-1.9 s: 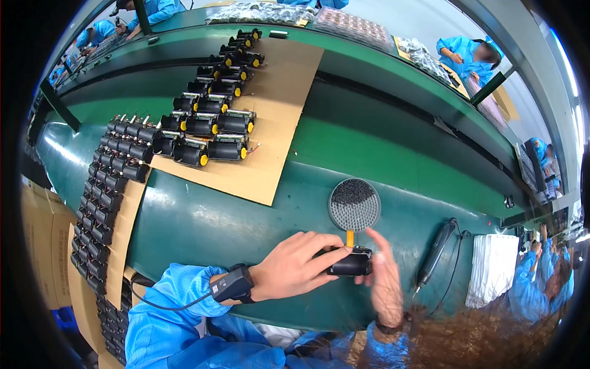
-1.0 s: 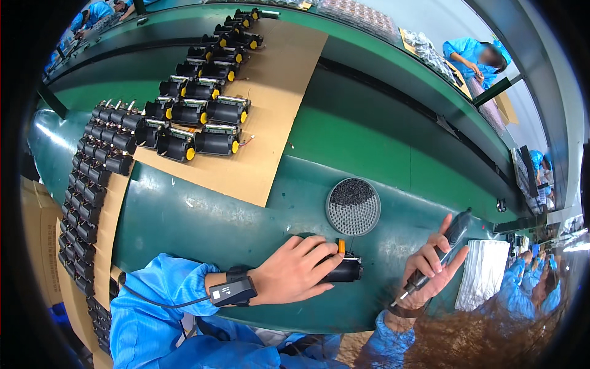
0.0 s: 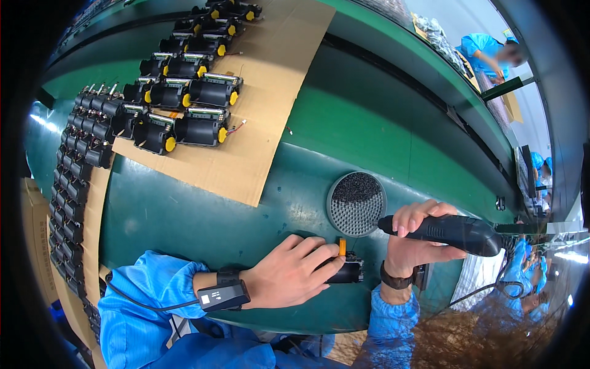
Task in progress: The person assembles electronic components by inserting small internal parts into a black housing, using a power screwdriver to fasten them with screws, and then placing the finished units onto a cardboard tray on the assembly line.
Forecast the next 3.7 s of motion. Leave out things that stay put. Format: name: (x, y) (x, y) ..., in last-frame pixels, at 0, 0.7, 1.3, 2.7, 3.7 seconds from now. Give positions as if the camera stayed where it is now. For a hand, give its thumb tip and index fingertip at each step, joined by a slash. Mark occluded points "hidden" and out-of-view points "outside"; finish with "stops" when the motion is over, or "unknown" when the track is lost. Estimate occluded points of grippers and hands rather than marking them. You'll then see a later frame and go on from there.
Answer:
black power screwdriver: (444, 231) (451, 239) (433, 289) (450, 232) (432, 295)
left hand: (322, 283)/(342, 257) (322, 285)/(342, 259) (324, 284)/(343, 258) (323, 284)/(341, 253) (325, 284)/(337, 244)
right hand: (467, 263)/(434, 210) (476, 270)/(450, 215) (452, 320)/(425, 273) (478, 255)/(451, 208) (463, 316)/(438, 277)

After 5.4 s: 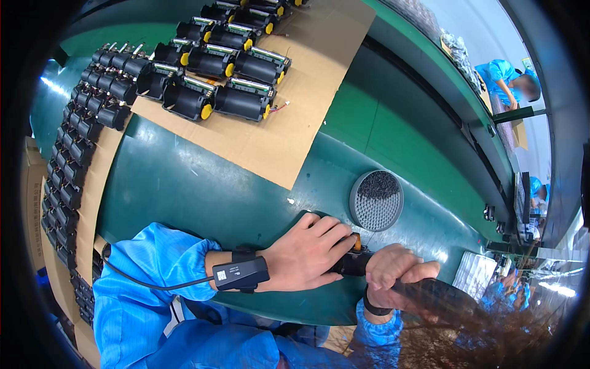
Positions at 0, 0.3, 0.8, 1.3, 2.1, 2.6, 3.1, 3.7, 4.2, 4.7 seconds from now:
black power screwdriver: (426, 293) (437, 280) (451, 263) (453, 268) (452, 266) (454, 263) hidden hidden hidden hidden
black housing with yellow gear: (352, 263) (353, 263) (355, 262) (373, 310) (391, 330) (380, 332) (252, 241) (189, 208) (108, 151) (112, 120)
left hand: (337, 275)/(353, 237) (336, 273)/(351, 235) (334, 271)/(353, 241) (346, 316)/(365, 283) (350, 350)/(386, 289) (346, 331)/(373, 284) (249, 259)/(244, 215) (190, 231)/(200, 201) (113, 163)/(101, 135) (126, 149)/(110, 111)
right hand: (434, 326)/(409, 276) (456, 306)/(433, 265) (473, 278)/(467, 247) (475, 284)/(469, 253) (474, 281)/(464, 251) (472, 275)/(463, 246) (469, 280)/(462, 248) unknown

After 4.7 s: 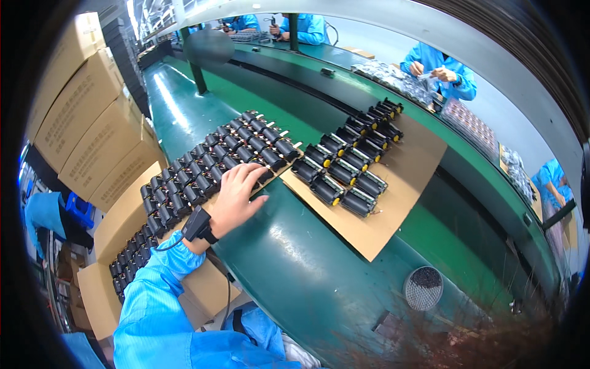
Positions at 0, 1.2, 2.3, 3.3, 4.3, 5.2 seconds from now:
black power screwdriver: hidden (469, 353) (470, 313) (452, 350) (448, 350) (473, 313)
black housing with yellow gear: (263, 173) (250, 181) stops
black housing with yellow gear: (359, 203) (393, 328) stops
left hand: (264, 197)/(266, 167) (377, 337)/(400, 322) (372, 337)/(397, 321) stops

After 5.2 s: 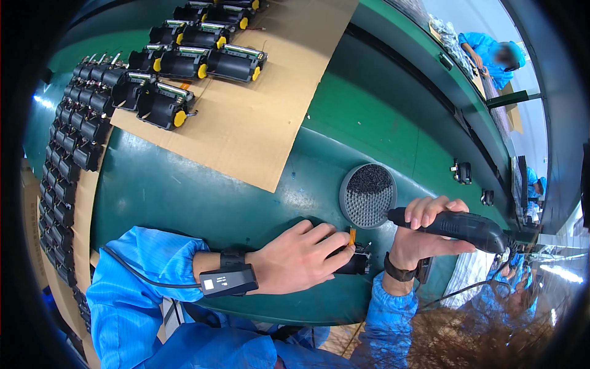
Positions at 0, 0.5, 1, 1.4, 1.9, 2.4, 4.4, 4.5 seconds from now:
black power screwdriver: (450, 225) (452, 229) (432, 295) (424, 299) (424, 300) (419, 300) (420, 254) (420, 254)
black housing with yellow gear: (351, 261) (351, 261) (348, 262) (347, 262) (348, 262) (348, 263) (340, 317) (327, 313)
right hand: (475, 256)/(452, 203) (473, 260)/(450, 206) (452, 329)/(435, 282) (432, 336)/(416, 283) (427, 337)/(411, 283) (428, 332)/(407, 280) (440, 238)/(428, 258) (443, 238)/(431, 257)

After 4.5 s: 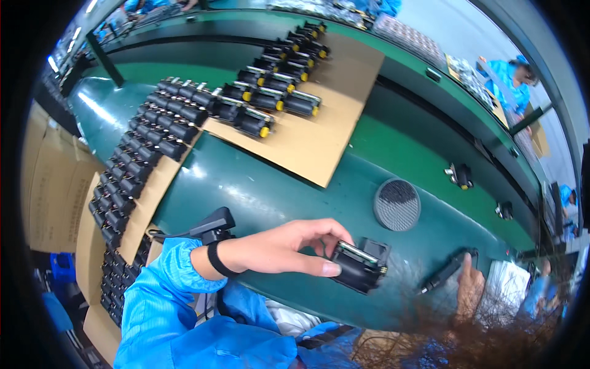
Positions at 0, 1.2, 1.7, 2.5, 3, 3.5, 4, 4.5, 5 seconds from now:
black power screwdriver: (448, 270) hidden (460, 252) stops
black housing with yellow gear: (358, 268) (171, 170) (168, 164) stops
black housing with yellow gear: (462, 175) (462, 175) (462, 175) (377, 219) (373, 211) (380, 200) (379, 207) (382, 211) (387, 227)
small part with orange ribbon cable: (450, 172) (450, 172) (450, 172) (450, 172) (435, 179) (409, 199) (385, 206) (388, 207) (389, 213)
left hand: (332, 274)/(350, 247) (174, 181)/(166, 157) (253, 210)/(256, 183) (369, 208)/(382, 218) (369, 220)/(379, 202) (365, 203)/(379, 188) (374, 223)/(379, 183) (376, 237)/(384, 189) (369, 216)/(380, 216)
right hand: (469, 254)/(460, 277) (427, 241)/(425, 244) (474, 184)/(475, 190) (405, 211)/(407, 184) (444, 168)/(443, 166) (409, 203)/(418, 183) (381, 217)/(404, 201) (382, 219)/(406, 204) (378, 223)/(386, 206)

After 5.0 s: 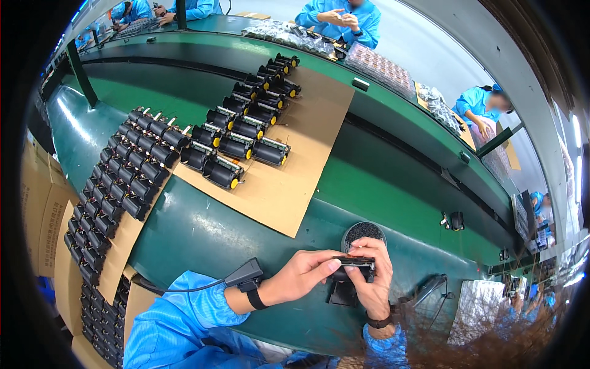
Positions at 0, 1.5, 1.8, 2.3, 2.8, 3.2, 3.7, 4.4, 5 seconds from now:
black housing with yellow gear: (354, 268) (339, 185) (329, 79) hidden hidden hidden hidden hidden hidden
black housing with yellow gear: (456, 220) (456, 220) (456, 220) (448, 215) (442, 211) (434, 209) (375, 246) (346, 245) (349, 250)
small part with orange ribbon cable: (444, 220) (444, 220) (444, 220) (444, 220) (444, 220) (444, 220) (444, 220) (425, 210) (356, 259)
left hand: (336, 260)/(347, 256) (281, 191)/(303, 183) (330, 255)/(337, 232) (325, 250)/(333, 234) (324, 262)/(333, 253) (350, 261)/(358, 248) (356, 251)/(367, 239) (324, 237)/(342, 231) (334, 259)/(343, 228)
right hand: (344, 264)/(352, 249) (334, 205)/(339, 165) (321, 78)/(333, 74) (347, 87)/(350, 86) (437, 210)/(449, 194) (417, 220)/(428, 193) (430, 212)/(434, 204) (422, 210)/(424, 198) (357, 262)/(371, 244)

